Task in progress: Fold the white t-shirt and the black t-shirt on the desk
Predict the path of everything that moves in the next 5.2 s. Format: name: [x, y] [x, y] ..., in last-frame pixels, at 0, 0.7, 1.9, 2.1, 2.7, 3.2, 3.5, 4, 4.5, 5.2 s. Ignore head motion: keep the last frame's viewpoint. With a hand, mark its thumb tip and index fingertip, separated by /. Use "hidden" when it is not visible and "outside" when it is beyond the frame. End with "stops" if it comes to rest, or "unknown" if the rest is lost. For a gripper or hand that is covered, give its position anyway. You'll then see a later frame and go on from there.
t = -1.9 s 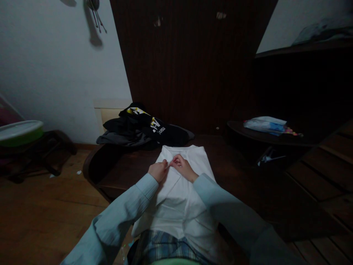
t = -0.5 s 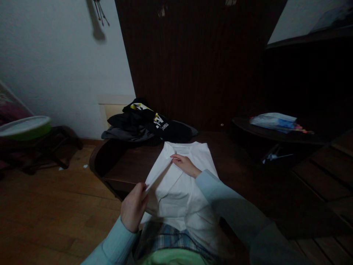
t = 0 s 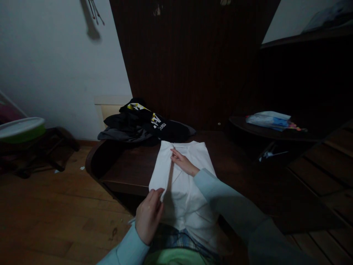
left hand: [159, 202]/[165, 192] [175, 209]/[181, 199] [172, 178]/[168, 166] [171, 178]/[169, 167] [184, 190]/[180, 192] [179, 196]/[178, 192] [180, 193]/[179, 192] [178, 194]/[178, 191] [183, 196]/[184, 193] [183, 198]/[184, 195]
right hand: [171, 158]/[170, 150] [174, 160]/[174, 148] [177, 159]/[173, 154] stops

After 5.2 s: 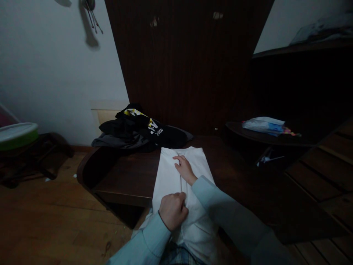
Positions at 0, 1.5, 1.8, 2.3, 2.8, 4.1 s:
left hand: [182, 208]/[183, 204] [164, 151]/[164, 153] [164, 150]/[163, 151] [165, 152]/[162, 147] [166, 155]/[169, 150] [162, 153]/[166, 152]

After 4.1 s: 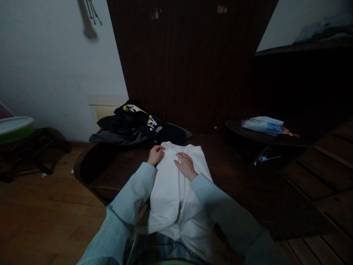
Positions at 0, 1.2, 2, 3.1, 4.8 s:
white t-shirt: [179, 190] [183, 185] [184, 157] [177, 172] [177, 172]
left hand: [161, 151]/[165, 149] [171, 153]/[171, 146] [174, 117]/[179, 110] [152, 184]/[150, 179] [169, 207]/[173, 198]
right hand: [176, 161]/[175, 155] [201, 153]/[200, 151] [191, 123]/[196, 112] [171, 153]/[172, 157] unknown

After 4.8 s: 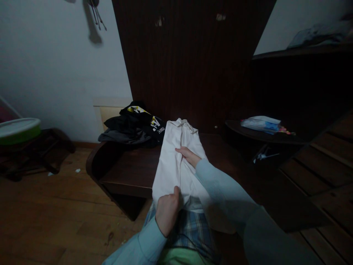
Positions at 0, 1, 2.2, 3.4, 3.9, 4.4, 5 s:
white t-shirt: [180, 169] [182, 169] [181, 169] [181, 169] [181, 168] [186, 170] [186, 172]
left hand: [173, 199]/[176, 192] [182, 203]/[184, 185] [153, 199]/[154, 209] [160, 172]/[163, 166] [160, 171]/[163, 167] [182, 169]/[185, 163] [182, 166]/[186, 165]

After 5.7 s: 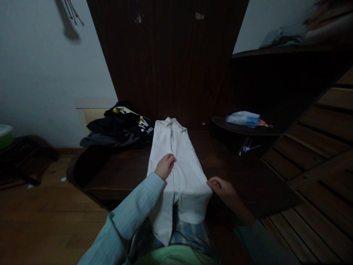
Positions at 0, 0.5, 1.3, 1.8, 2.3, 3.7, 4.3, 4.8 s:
right hand: [208, 182]/[209, 186] [204, 177]/[208, 181] [175, 172]/[174, 177] [173, 184]/[174, 186] [176, 181]/[176, 183] [176, 180]/[175, 179] [172, 182]/[173, 179] [174, 183]/[171, 182]

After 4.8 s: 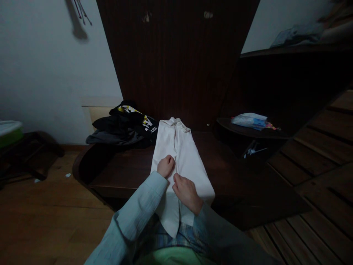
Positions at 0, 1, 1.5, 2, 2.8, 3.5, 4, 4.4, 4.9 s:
left hand: [172, 159]/[174, 163] [182, 183]/[185, 174] [182, 184]/[184, 173] [182, 184]/[183, 173] [181, 183]/[184, 172] [182, 181]/[184, 170] [175, 181]/[173, 169] [178, 179]/[176, 168] [162, 161]/[161, 152]
right hand: [177, 184]/[174, 182] [175, 141]/[172, 140] [176, 138]/[174, 137] unknown

